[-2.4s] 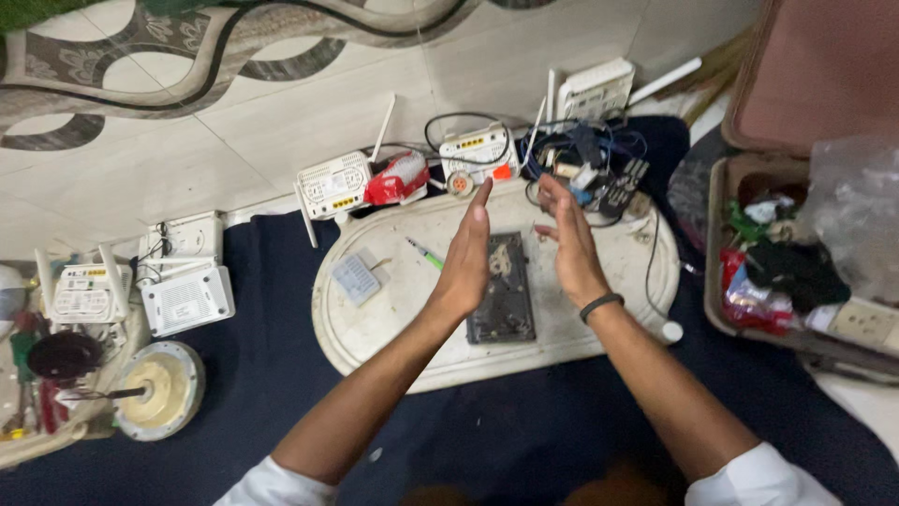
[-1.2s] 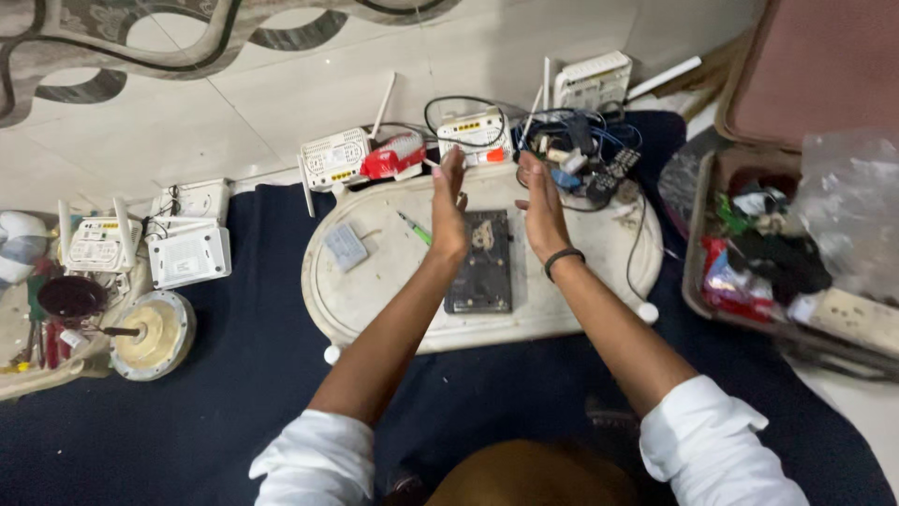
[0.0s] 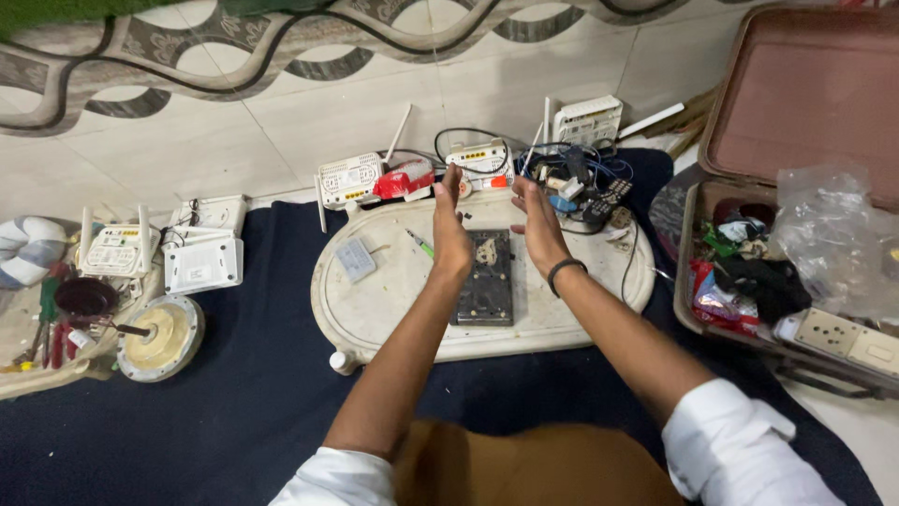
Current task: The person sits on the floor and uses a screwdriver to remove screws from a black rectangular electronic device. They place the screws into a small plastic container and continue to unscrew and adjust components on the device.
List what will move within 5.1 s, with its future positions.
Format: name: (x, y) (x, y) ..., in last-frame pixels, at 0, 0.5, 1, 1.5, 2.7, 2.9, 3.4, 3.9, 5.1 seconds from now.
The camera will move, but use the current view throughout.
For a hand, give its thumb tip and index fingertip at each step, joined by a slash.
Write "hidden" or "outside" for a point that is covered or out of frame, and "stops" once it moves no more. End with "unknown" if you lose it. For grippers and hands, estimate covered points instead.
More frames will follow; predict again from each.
black rectangular electronic device: (483, 278) (483, 278) (483, 278) (483, 278) (483, 278) (489, 269) (489, 269) (483, 263) (471, 263)
left hand: (436, 187)/(451, 166) (429, 197)/(442, 179) (443, 187)/(456, 178) (436, 202)/(451, 189) (440, 235)/(450, 233) (444, 235)/(453, 234) (445, 236)/(452, 239) (436, 236)/(447, 236) (425, 234)/(437, 239)
right hand: (535, 187)/(517, 181) (527, 200)/(510, 194) (505, 221)/(493, 217) (522, 196)/(507, 195) (529, 231)/(520, 231) (524, 228)/(516, 229) (522, 235)/(517, 235) (518, 230)/(509, 227) (502, 231)/(499, 231)

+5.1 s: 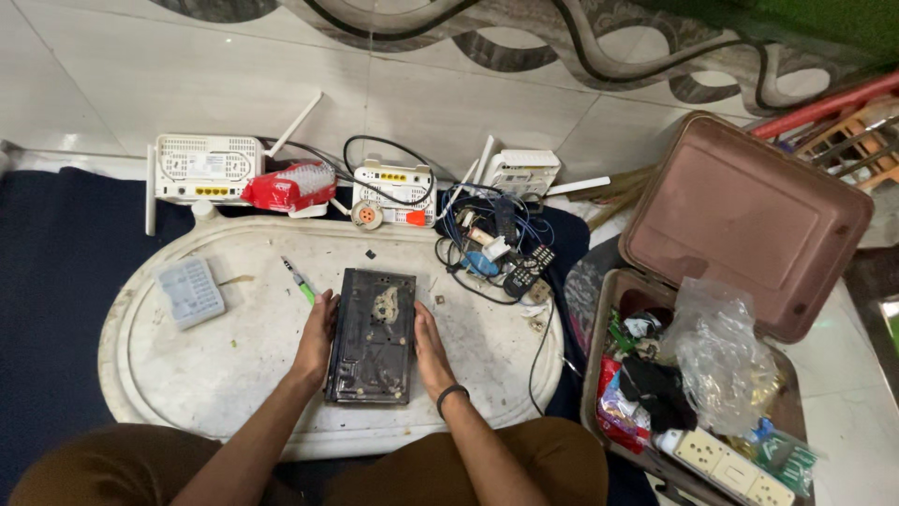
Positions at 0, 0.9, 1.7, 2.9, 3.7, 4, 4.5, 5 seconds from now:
black rectangular electronic device: (372, 337) (390, 340) (395, 341) (400, 343) (398, 341) (398, 341) (400, 345) (412, 350)
green-handled screwdriver: (301, 282) (301, 282) (301, 282) (328, 316) (415, 335) (446, 322) (450, 325) (454, 322)
left hand: (316, 296)/(331, 292) (336, 303)/(347, 295) (342, 304)/(352, 299) (354, 332)/(342, 320) (426, 368)/(422, 348) (385, 328)/(371, 287) (367, 330)/(352, 311) (376, 347)/(336, 317)
right hand: (421, 316)/(414, 301) (439, 320)/(430, 305) (443, 320)/(434, 302) (432, 321)/(435, 302) (414, 348)/(405, 317) (433, 321)/(425, 315) (443, 321)/(437, 320) (444, 316)/(438, 310)

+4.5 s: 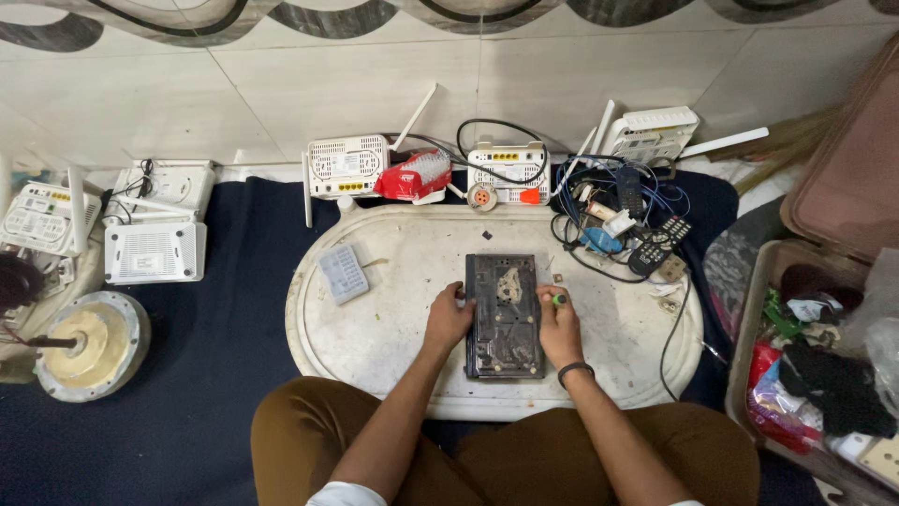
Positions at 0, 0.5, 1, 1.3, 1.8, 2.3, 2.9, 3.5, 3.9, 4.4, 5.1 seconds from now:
black rectangular electronic device: (503, 316) (515, 322) (516, 325) (537, 327) (546, 326) stops
green-handled screwdriver: (555, 299) (560, 296) (560, 295) (554, 296) (531, 300) (525, 304) (511, 308) (515, 313) (521, 311) (517, 298) (508, 299)
left hand: (472, 301)/(457, 282) (480, 317)/(443, 288) (477, 316)/(458, 284) (487, 312)/(469, 301) (488, 318)/(473, 307) (489, 317)/(473, 307) (482, 292)/(487, 271) (503, 312)/(504, 307) (507, 311)/(515, 292) (512, 305)/(523, 288) (480, 289)/(488, 272)
right hand: (547, 295)/(541, 293) (548, 289)/(542, 283) (552, 288)/(545, 274) (538, 293)/(533, 288) (515, 303)/(513, 303) (511, 307)/(508, 306) (503, 314)/(501, 306) (502, 320)/(507, 291) (508, 315)/(512, 301) (510, 315)/(513, 296) (501, 310)/(508, 298)

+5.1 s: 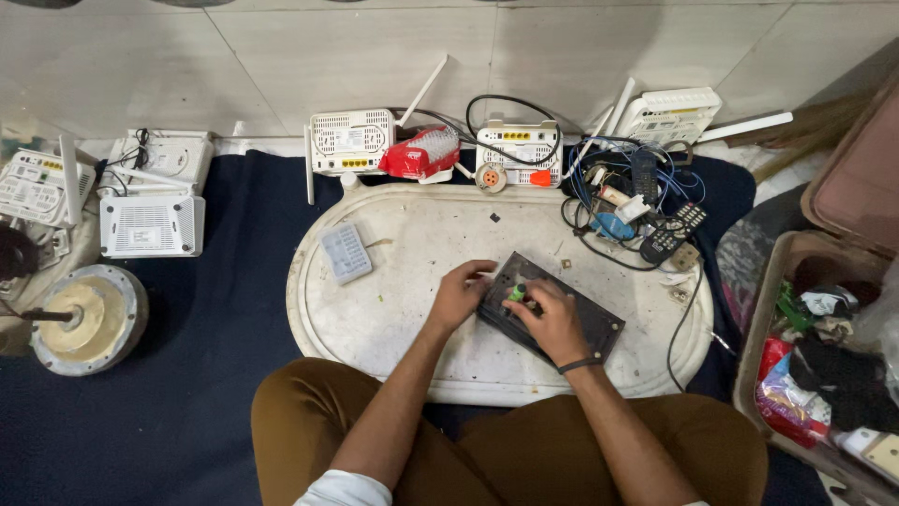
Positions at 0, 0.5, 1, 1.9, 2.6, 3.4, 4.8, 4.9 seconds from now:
green-handled screwdriver: (515, 294) (516, 291) (515, 293) (551, 279) (560, 278) (557, 277) (547, 275) (544, 275)
small clear plastic case: (346, 253) (346, 253) (346, 253) (346, 253) (346, 252) (468, 263) (455, 252) (455, 252)
left hand: (485, 281)/(494, 263) (486, 296)/(486, 280) (487, 296)/(487, 281) (504, 298)/(509, 289) (384, 264)/(323, 255) (464, 294)/(443, 242) (441, 288)/(455, 263) (442, 292)/(456, 268)
right hand: (507, 304)/(515, 292) (512, 301)/(510, 288) (508, 304)/(508, 291) (546, 279)/(560, 263) (553, 277)/(570, 258) (558, 279)/(569, 255) (535, 284)/(565, 247) (533, 286)/(561, 246)

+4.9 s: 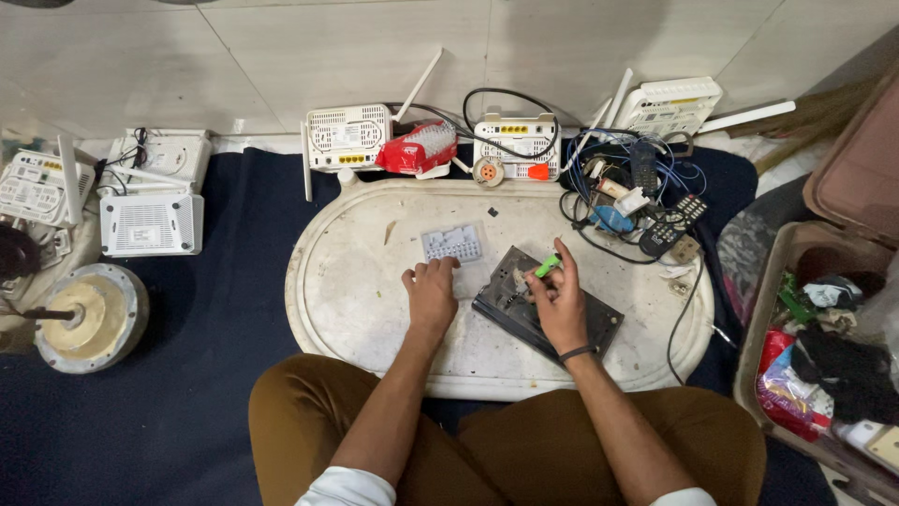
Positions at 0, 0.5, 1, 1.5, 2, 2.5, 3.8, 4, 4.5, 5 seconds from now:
green-handled screwdriver: (542, 268) (530, 275) (513, 288) (506, 294) (535, 272) (560, 268) stops
left hand: (440, 286)/(454, 262) (466, 295)/(454, 267) (477, 295)/(493, 275) (501, 308)/(500, 297) (500, 306)/(505, 294) (505, 299)/(503, 296) (414, 264)/(413, 259) (414, 263)/(415, 260) (421, 262)/(419, 259) (423, 263)/(418, 262)
right hand: (531, 279)/(559, 239) (519, 286)/(538, 246) (502, 298)/(515, 272) (502, 304)/(500, 283) (528, 277)/(533, 269) (553, 267)/(560, 261) stops

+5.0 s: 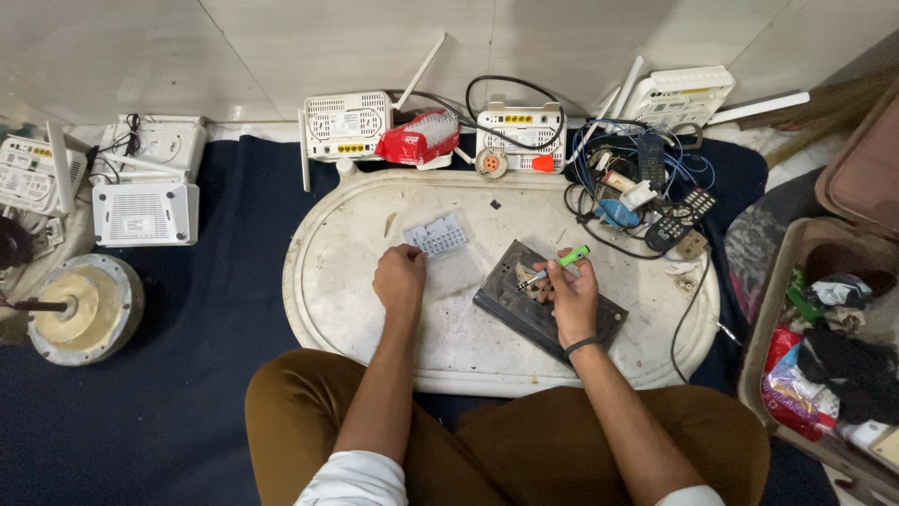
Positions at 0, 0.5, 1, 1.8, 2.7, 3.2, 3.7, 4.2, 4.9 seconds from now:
left hand: (423, 255)/(418, 254) (396, 241)/(392, 233) (415, 242)/(412, 233) (427, 243)/(425, 238) (402, 251)/(411, 238) (426, 261)/(425, 265) (410, 260)/(420, 258) (399, 264)/(398, 268) (422, 264)/(416, 270)

